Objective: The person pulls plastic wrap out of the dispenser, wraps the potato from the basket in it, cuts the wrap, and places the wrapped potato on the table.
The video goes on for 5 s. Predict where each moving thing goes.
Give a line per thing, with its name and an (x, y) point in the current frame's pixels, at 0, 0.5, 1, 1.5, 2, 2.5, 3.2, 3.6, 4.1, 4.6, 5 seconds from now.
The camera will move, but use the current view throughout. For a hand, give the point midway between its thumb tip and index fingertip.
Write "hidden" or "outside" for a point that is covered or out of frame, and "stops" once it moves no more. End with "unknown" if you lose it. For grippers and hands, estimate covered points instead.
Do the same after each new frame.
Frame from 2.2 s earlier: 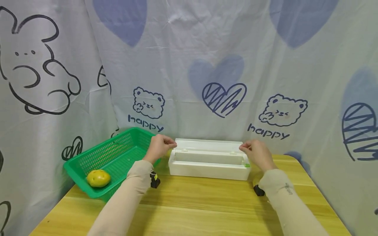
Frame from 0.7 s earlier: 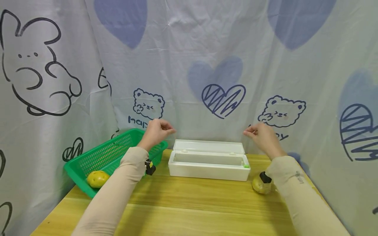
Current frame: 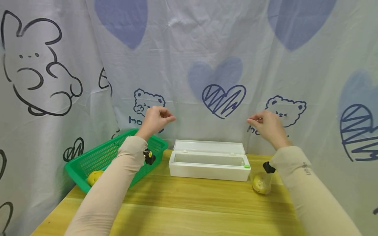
clear plastic wrap sheet: (211, 138) (212, 133) (212, 128) (212, 127) (212, 135) (212, 157) (211, 205) stops
left hand: (174, 119) (175, 108) (174, 101) (173, 99) (170, 113) (165, 163) (169, 233) outside outside outside (162, 211)
right hand: (244, 121) (248, 111) (249, 103) (250, 101) (255, 114) (260, 163) outside outside outside outside (247, 227)

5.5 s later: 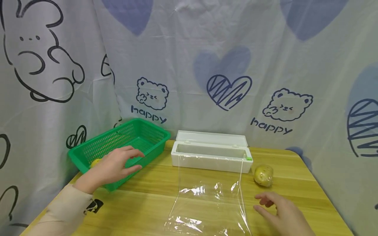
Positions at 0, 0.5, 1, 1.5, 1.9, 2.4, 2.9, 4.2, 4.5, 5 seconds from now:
yellow potato: (96, 163) (96, 163) (96, 163) (96, 163) (107, 166) (111, 168) (111, 169) (122, 165) (126, 159) (127, 149)
left hand: (145, 161) (131, 150) (122, 156) (114, 158) (111, 161) (111, 162) (114, 163) (125, 163) (128, 157) (130, 146)
right hand: (249, 198) (251, 191) (251, 192) (254, 192) (254, 192) (254, 193) (254, 193) (246, 197) stops

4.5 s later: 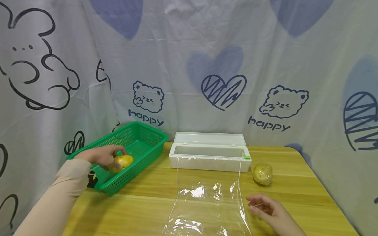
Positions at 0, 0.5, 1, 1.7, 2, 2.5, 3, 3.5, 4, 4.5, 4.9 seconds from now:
yellow potato: (121, 163) (122, 153) (146, 166) (197, 199) (203, 201) (206, 201) stops
left hand: (126, 160) (127, 150) (148, 163) (197, 192) (203, 196) (205, 196) (205, 193) (205, 191) (183, 219) (172, 226) (171, 227)
right hand: (244, 198) (243, 198) (244, 198) (243, 200) (242, 201) (242, 202) (242, 203) (242, 203) (243, 225) (246, 231) (245, 230)

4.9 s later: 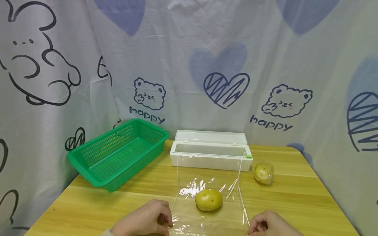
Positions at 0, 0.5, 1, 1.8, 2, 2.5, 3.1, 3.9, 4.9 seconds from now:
clear plastic wrap sheet: (209, 196) (209, 195) (209, 191) (208, 184) (208, 184) (208, 184) (209, 184) (208, 182) (208, 176)
yellow potato: (209, 200) (209, 200) (209, 200) (209, 200) (209, 200) (209, 200) (209, 199) (207, 199) (207, 186)
left hand: (171, 224) (170, 224) (170, 220) (172, 189) (173, 188) (180, 185) (202, 198) (203, 197) (203, 183)
right hand: (246, 229) (246, 223) (247, 216) (243, 197) (240, 196) (239, 197) (239, 191) (212, 201) (208, 179)

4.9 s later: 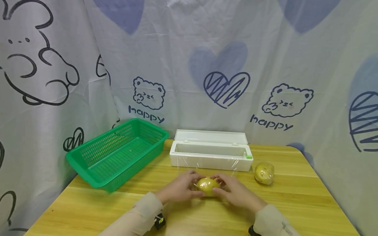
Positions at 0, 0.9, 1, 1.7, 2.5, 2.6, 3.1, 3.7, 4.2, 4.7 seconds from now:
clear plastic wrap sheet: (208, 176) (208, 173) (208, 173) (209, 170) (208, 169) (209, 169) (210, 170) (217, 173) stops
yellow potato: (207, 187) (208, 178) (208, 178) (207, 175) (207, 173) (207, 173) (208, 175) stops
left hand: (203, 183) (202, 172) (202, 172) (201, 166) (202, 169) (202, 169) (204, 170) (207, 172) stops
right hand: (208, 180) (209, 172) (208, 173) (207, 171) (207, 168) (207, 168) (212, 169) (233, 169) (235, 170) (241, 163)

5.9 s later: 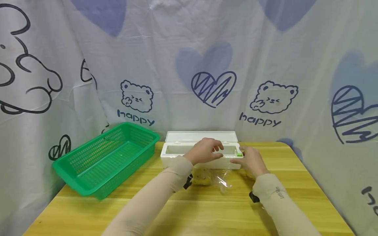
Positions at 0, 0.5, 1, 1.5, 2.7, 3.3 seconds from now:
green slide cutter: (240, 155) (240, 155) (240, 155) (239, 155) (232, 155) (225, 155)
left hand: (220, 151) (234, 151) (234, 152) (232, 153) (226, 153) (221, 154)

